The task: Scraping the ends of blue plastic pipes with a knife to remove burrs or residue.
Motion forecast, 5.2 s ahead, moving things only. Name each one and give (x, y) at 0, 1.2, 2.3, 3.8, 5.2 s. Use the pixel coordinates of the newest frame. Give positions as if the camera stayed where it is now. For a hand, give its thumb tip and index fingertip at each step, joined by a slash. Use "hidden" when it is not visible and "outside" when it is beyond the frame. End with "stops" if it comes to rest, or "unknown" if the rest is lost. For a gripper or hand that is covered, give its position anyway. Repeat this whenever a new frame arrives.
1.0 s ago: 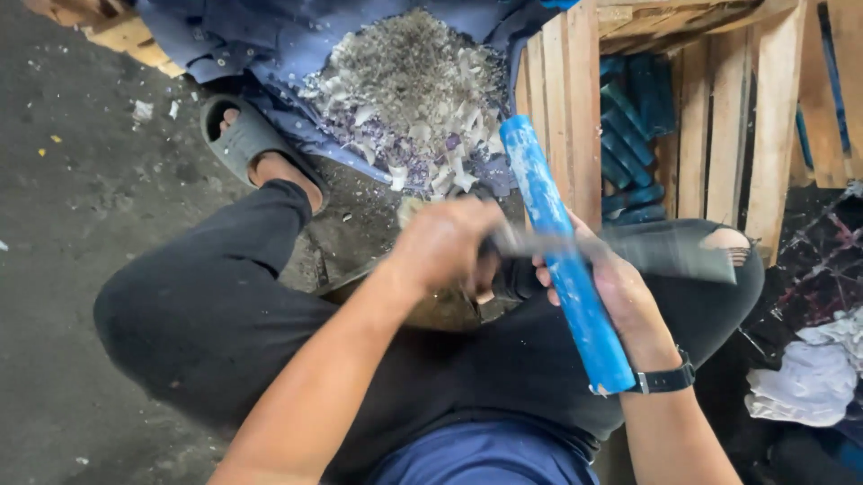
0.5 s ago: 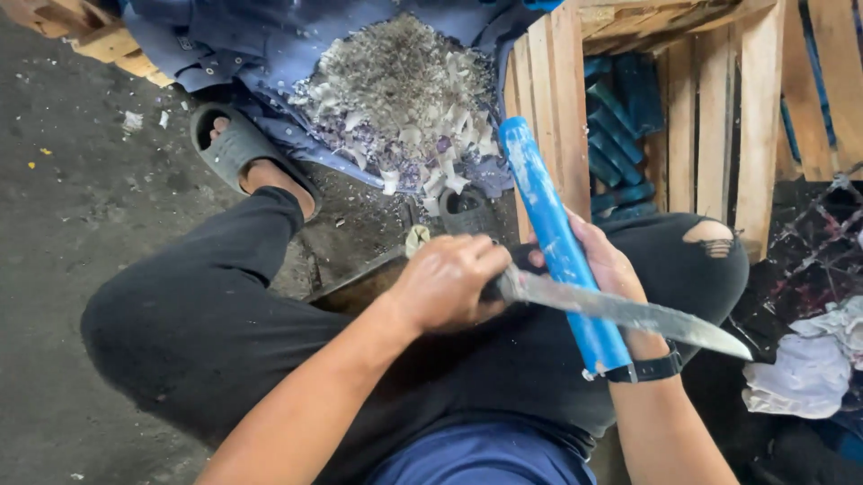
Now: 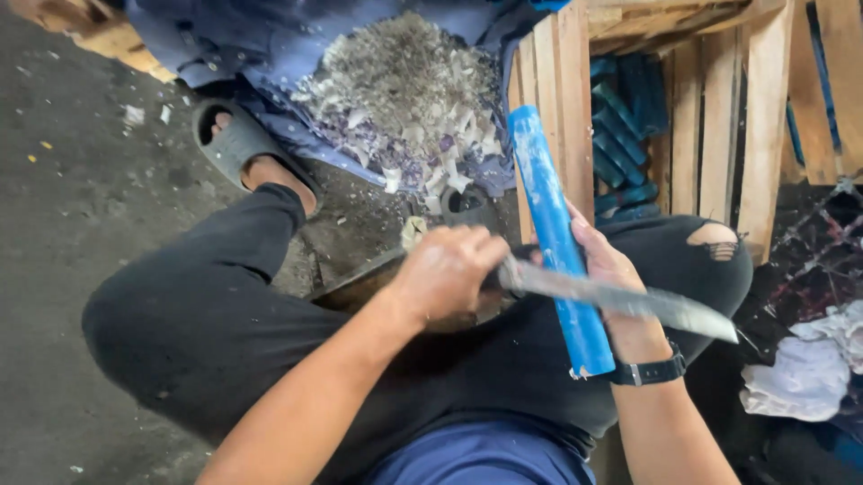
long steel knife: (600, 294) (528, 164) (608, 302) (567, 220) (578, 271)
left hand: (496, 283)/(488, 250) (459, 219)/(447, 207) (487, 263)/(493, 254) (466, 231)/(468, 221) (471, 240)/(473, 235)
right hand: (566, 222)/(545, 195) (563, 228)/(532, 217) (566, 225)/(537, 218) (576, 214)/(545, 217) (570, 228)/(538, 220)

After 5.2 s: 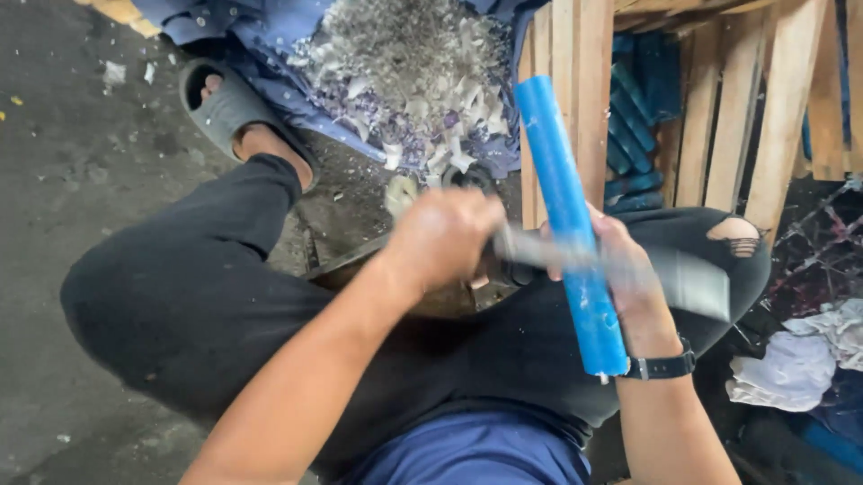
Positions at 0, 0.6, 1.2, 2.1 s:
long steel knife: (593, 263) (574, 207) (561, 156) (582, 202)
left hand: (481, 225)/(483, 220) (477, 214)/(469, 201) (482, 215)/(463, 190) (469, 207)/(467, 190)

